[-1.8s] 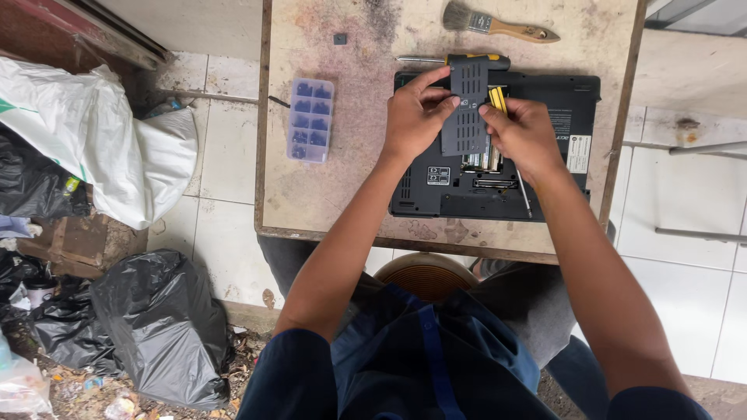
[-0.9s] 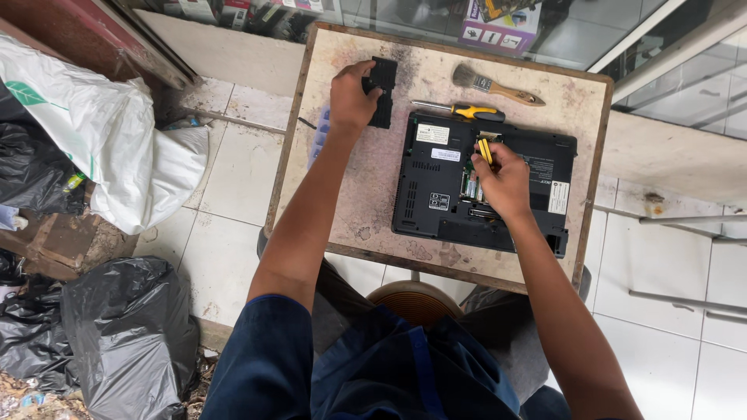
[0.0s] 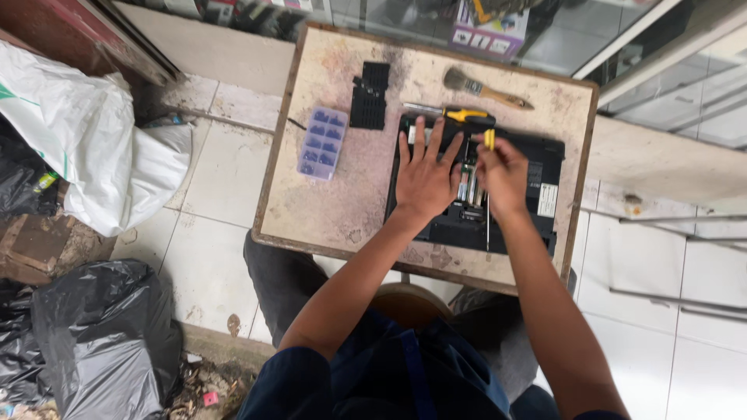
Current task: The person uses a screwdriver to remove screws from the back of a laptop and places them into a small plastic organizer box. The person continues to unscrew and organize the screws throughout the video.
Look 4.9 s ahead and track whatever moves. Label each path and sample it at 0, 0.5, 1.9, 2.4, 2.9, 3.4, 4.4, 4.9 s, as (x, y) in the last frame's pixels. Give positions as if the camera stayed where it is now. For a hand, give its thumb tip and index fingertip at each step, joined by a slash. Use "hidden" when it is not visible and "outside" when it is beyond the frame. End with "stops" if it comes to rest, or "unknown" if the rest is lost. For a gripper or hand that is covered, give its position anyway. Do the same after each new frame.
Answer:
slim yellow-handled screwdriver: (489, 175) (534, 167) (538, 164) (537, 168) (538, 167) (520, 167) (445, 232) (442, 234)
left hand: (457, 161)/(460, 131) (464, 174)/(462, 131) (475, 212)/(467, 212) (458, 207)/(459, 196) (436, 184)/(451, 174) (439, 186)/(449, 172) (438, 187)/(449, 172) (439, 243)/(435, 243)
right hand: (482, 144)/(475, 139) (545, 131)/(541, 145) (520, 154)/(520, 139) (520, 155)/(525, 141) (523, 155)/(526, 142) (513, 155)/(509, 163) (430, 239)/(435, 234) (431, 240)/(432, 231)

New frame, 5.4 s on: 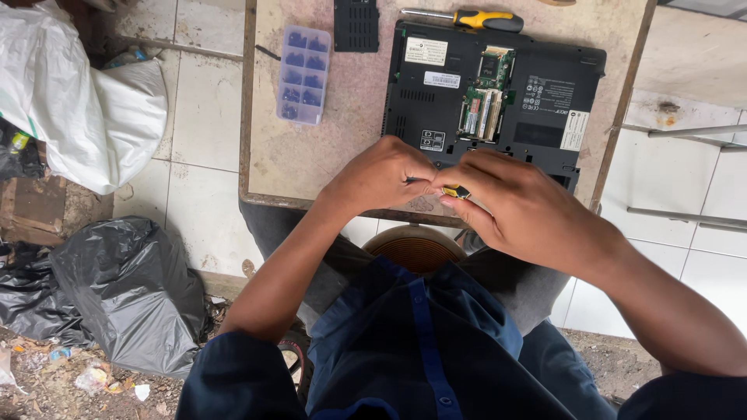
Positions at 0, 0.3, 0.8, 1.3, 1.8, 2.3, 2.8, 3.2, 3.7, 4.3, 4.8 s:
slim yellow-handled screwdriver: (449, 190) (465, 189) (458, 175) (449, 182) (448, 186) (454, 175) (456, 188) (462, 204) (450, 194) (465, 198) (444, 194)
left hand: (435, 176)/(405, 189) (455, 186)/(424, 188) (459, 189)/(441, 185) (448, 175)/(427, 185) (457, 182)/(457, 182) (450, 170)/(438, 183) (461, 187)/(446, 192) (454, 198)/(440, 203) (441, 198)/(444, 208) (453, 188)/(443, 192) (425, 175)/(410, 194)
right hand: (446, 203)/(437, 185) (442, 176)/(443, 171) (446, 186)/(459, 174) (447, 193)/(436, 170) (455, 185)/(446, 178) (449, 184)/(453, 166) (452, 193)/(463, 187) (452, 213)/(477, 207) (444, 222)/(460, 220) (447, 205)/(467, 198) (468, 204)/(462, 204)

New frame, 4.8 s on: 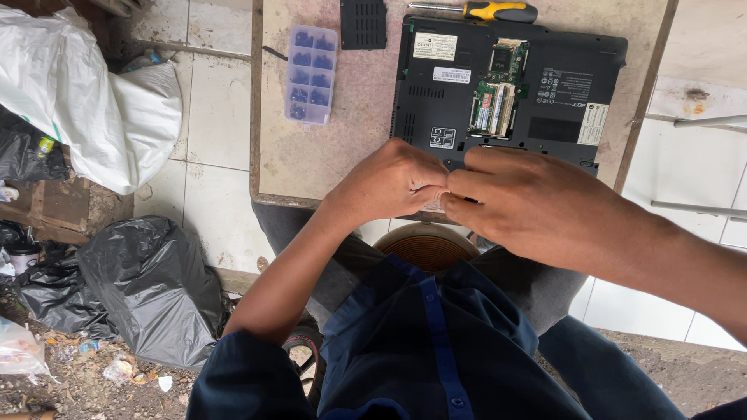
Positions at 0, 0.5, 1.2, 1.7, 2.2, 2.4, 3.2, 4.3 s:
left hand: (436, 174)/(421, 193) (448, 173)/(433, 194) (456, 186)/(465, 197) (463, 193)/(455, 196) (464, 186)/(458, 196) (462, 191)/(469, 195) (463, 194)/(466, 196) (459, 175)/(419, 187)
right hand: (480, 203)/(474, 203) (448, 199)/(468, 192) (462, 228)/(430, 187) (495, 195)/(492, 208) (462, 216)/(476, 204) (501, 220)/(464, 196) (494, 206)/(491, 210) (455, 225)/(435, 185)

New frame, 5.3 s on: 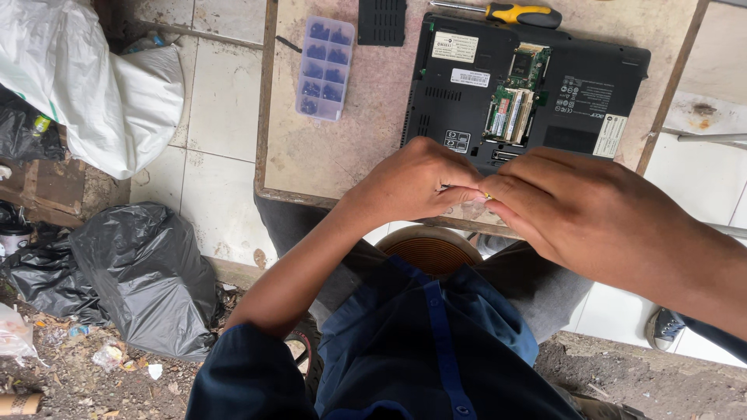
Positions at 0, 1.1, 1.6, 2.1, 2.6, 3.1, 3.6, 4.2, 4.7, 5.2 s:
slim yellow-handled screwdriver: (484, 195) (476, 194) (473, 187) (486, 179) (508, 162) (500, 161) (498, 161) (498, 155) (574, 115) (507, 66)
left hand: (486, 197)/(484, 196) (473, 187)/(451, 193) (476, 189)/(474, 193) (484, 189)/(476, 190) (437, 192)/(450, 164) (439, 176)/(445, 167) (438, 171)/(452, 169) (442, 171)/(449, 163) (354, 111)/(315, 69) (369, 107)/(333, 70)
right hand: (499, 209)/(491, 190) (467, 223)/(467, 176) (480, 204)/(490, 189) (491, 196)/(498, 188) (517, 184)/(524, 157) (514, 184)/(515, 158) (517, 188)/(515, 155) (510, 171)/(519, 155) (601, 100)/(607, 92) (539, 42)/(538, 52)

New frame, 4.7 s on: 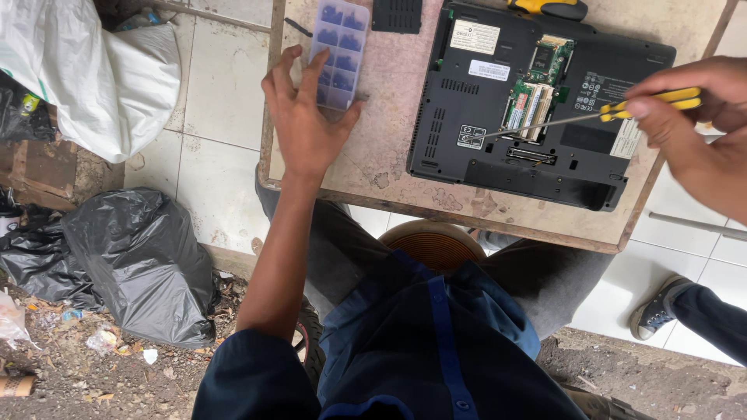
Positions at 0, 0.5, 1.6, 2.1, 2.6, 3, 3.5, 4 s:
slim yellow-handled screwdriver: (601, 114) (533, 59) (531, 92) (509, 81) (528, 105) stops
translucent purple screw organizer box: (337, 55) (333, 56) (329, 57) (343, 64) (339, 69) (337, 89) (345, 103) (347, 100)
left hand: (362, 100)/(324, 53) (379, 96)/(342, 56) (332, 78)/(328, 78) (353, 100)/(355, 97) (340, 102)/(341, 103) (286, 69)/(288, 67) (341, 70)/(337, 73) (338, 69)/(340, 79)
right hand: (626, 99)/(633, 90) (564, 34)/(561, 45) (551, 105)/(574, 95) (519, 106)/(520, 68) (379, 71)/(331, 29) (361, 80)/(331, 56) (363, 82)/(342, 69) (371, 85)/(361, 78)

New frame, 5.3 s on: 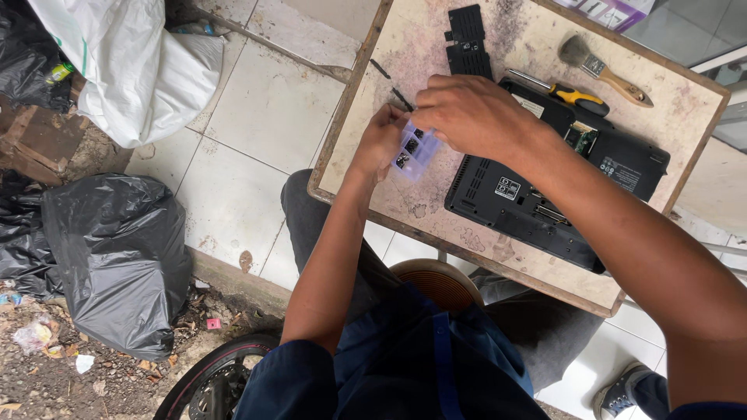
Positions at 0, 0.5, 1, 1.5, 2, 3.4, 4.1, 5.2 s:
slim yellow-handled screwdriver: hidden hidden hidden hidden hidden (569, 168) (598, 219) (550, 213)
translucent purple screw organizer box: (420, 140) (417, 119) (422, 118) (423, 116) (418, 126) (429, 123) (420, 127) (420, 127)
left hand: (408, 113)/(404, 123) (394, 96)/(387, 104) (398, 114)/(401, 110) (411, 149)/(421, 143) (405, 178)/(417, 159) (427, 99)/(434, 66) (479, 190)/(497, 194) (481, 193)/(497, 195)
right hand: (437, 129)/(434, 129) (452, 121)/(450, 126) (469, 115)/(469, 126) (464, 118)/(463, 126) (482, 98)/(473, 107) (573, 178)/(575, 176) (594, 237)/(606, 220) (535, 235)/(556, 219)

